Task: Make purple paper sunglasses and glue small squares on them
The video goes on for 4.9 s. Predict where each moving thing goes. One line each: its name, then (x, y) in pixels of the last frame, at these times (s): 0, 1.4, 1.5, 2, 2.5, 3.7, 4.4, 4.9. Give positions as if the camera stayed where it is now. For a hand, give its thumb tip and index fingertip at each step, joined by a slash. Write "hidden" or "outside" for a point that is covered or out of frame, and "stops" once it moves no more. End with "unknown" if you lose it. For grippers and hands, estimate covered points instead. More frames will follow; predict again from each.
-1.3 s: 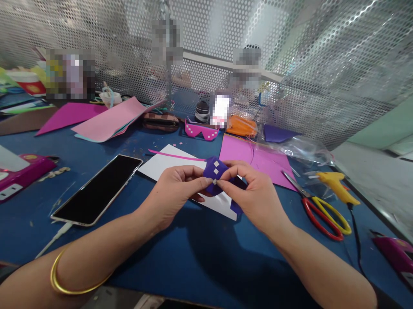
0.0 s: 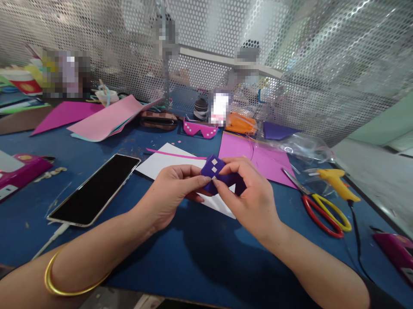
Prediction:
purple paper sunglasses: (225, 178) (231, 184) (231, 185) (231, 187) (231, 187) (232, 187) (231, 162) (218, 143)
small white square: (214, 179) (214, 181) (213, 182) (212, 183) (212, 183) (213, 183) (207, 162) (195, 148)
left hand: (218, 177)/(214, 182) (218, 181)/(216, 184) (219, 183)/(217, 184) (218, 184)/(216, 186) (217, 182)/(217, 186) (219, 182)/(217, 187) (204, 162)/(203, 167) (191, 151)/(189, 154)
right hand: (219, 179)/(222, 177) (228, 172)/(227, 168) (227, 173)/(226, 169) (225, 174)/(224, 170) (226, 175)/(225, 170) (225, 175)/(225, 171) (271, 139)/(268, 133) (244, 147)/(240, 156)

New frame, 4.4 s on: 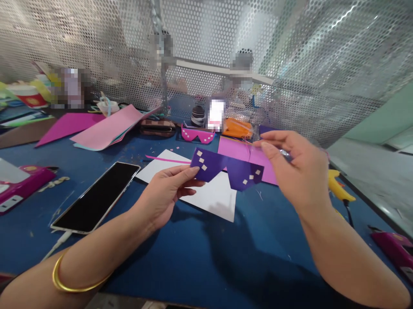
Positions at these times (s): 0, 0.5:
purple paper sunglasses: (226, 167) (214, 149)
small white square: (204, 167) (192, 155)
left hand: (201, 168)/(200, 172) (189, 158)/(186, 160)
right hand: (262, 144)/(259, 138) (238, 152)/(236, 160)

